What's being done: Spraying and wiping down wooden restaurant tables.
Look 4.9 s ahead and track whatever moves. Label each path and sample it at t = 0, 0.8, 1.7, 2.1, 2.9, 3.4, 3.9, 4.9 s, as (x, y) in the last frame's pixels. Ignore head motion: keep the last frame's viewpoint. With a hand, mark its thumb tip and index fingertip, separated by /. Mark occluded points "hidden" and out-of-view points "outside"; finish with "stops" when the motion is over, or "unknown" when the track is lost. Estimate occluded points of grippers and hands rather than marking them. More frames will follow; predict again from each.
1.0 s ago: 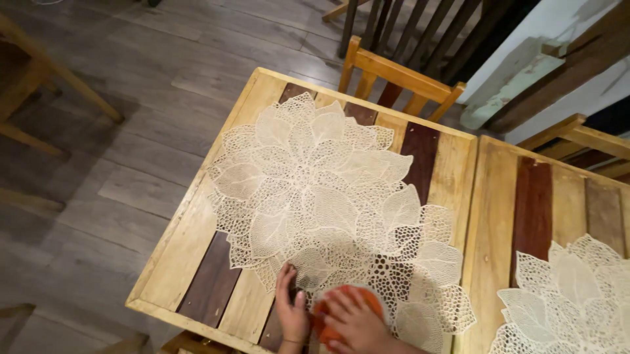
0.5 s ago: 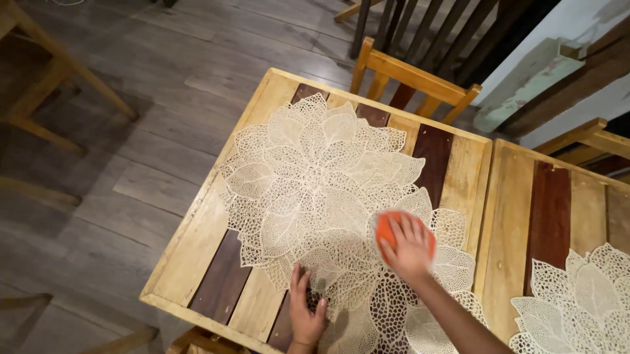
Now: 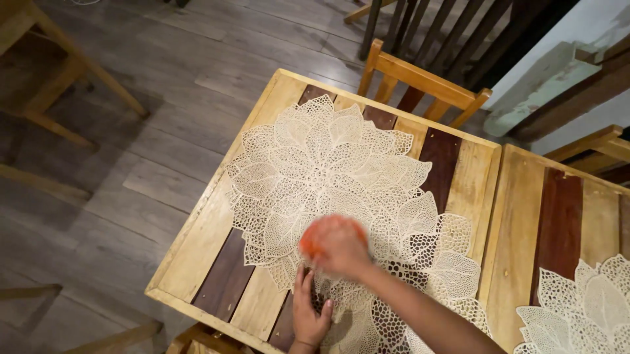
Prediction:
orange cleaning cloth: (333, 241) (343, 245) (359, 206) (369, 274) (408, 296) (427, 302) (468, 330) (400, 294)
left hand: (331, 299)/(310, 271) (335, 300)/(317, 272) (333, 298)/(314, 271) (333, 298)/(317, 272) (332, 291)/(324, 272) (334, 294)/(325, 274) (343, 308)/(324, 279) (344, 313)/(326, 285)
right hand: (324, 255)/(315, 242) (335, 259)/(329, 237) (341, 222)/(343, 199) (357, 267)/(361, 251) (387, 297)/(400, 266) (400, 308)/(416, 284) (431, 335)/(437, 304) (390, 300)/(394, 279)

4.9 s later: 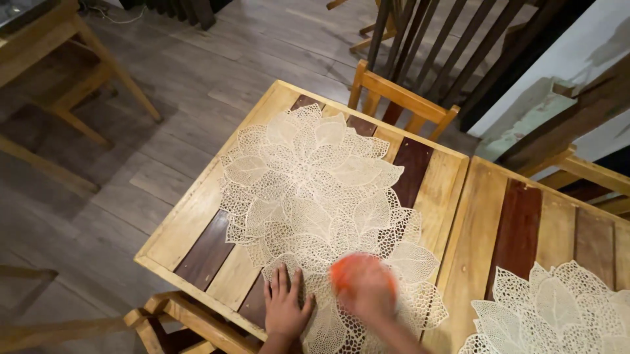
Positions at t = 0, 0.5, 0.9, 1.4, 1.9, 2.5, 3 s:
orange cleaning cloth: (362, 280) (416, 252) (330, 326) (359, 270) (433, 293) (433, 300) (388, 342)
right hand: (352, 284)/(359, 267) (387, 248)/(403, 230) (320, 334)/(324, 301) (335, 278)/(348, 258) (403, 300)/(410, 283) (399, 310)/(397, 295) (371, 346)/(366, 321)

